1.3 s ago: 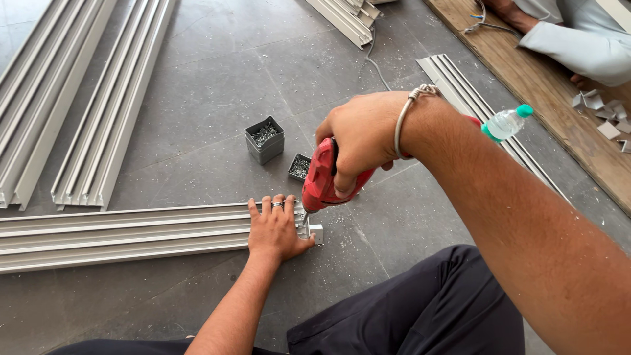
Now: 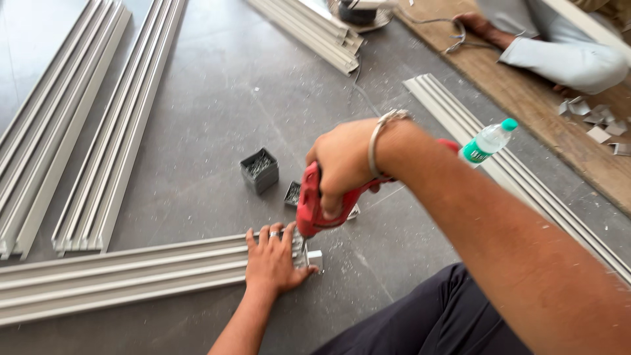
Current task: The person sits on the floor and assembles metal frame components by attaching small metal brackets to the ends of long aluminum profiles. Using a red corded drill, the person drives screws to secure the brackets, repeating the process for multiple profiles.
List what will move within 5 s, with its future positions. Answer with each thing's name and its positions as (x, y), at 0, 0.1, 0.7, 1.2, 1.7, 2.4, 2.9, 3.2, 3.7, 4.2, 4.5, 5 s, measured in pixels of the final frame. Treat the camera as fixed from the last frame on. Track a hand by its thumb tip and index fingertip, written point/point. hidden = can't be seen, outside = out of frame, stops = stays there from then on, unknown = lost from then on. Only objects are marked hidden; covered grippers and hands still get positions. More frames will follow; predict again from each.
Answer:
red corded drill: (328, 200) (328, 200) (336, 200) (330, 195) (324, 210) (319, 220) (317, 218) (312, 220) (321, 218) (331, 209) (323, 240) (319, 249)
left hand: (316, 272)/(290, 223) (314, 269)/(288, 223) (312, 265)/(287, 218) (312, 264)/(287, 221) (310, 266)/(288, 227) (315, 270)/(295, 230) (318, 279)/(295, 229) (317, 279)/(295, 231) (315, 275)/(291, 231) (319, 261)/(296, 216) (320, 278)/(296, 232) (319, 281)/(297, 236)
right hand: (339, 217)/(329, 189) (335, 217)/(326, 187) (344, 218)/(336, 187) (335, 214)/(324, 183) (326, 227)/(325, 202) (334, 238)/(323, 204) (331, 243)/(328, 206) (326, 242)/(320, 204) (344, 240)/(328, 201) (362, 237)/(334, 195) (344, 265)/(322, 229) (343, 272)/(323, 235)

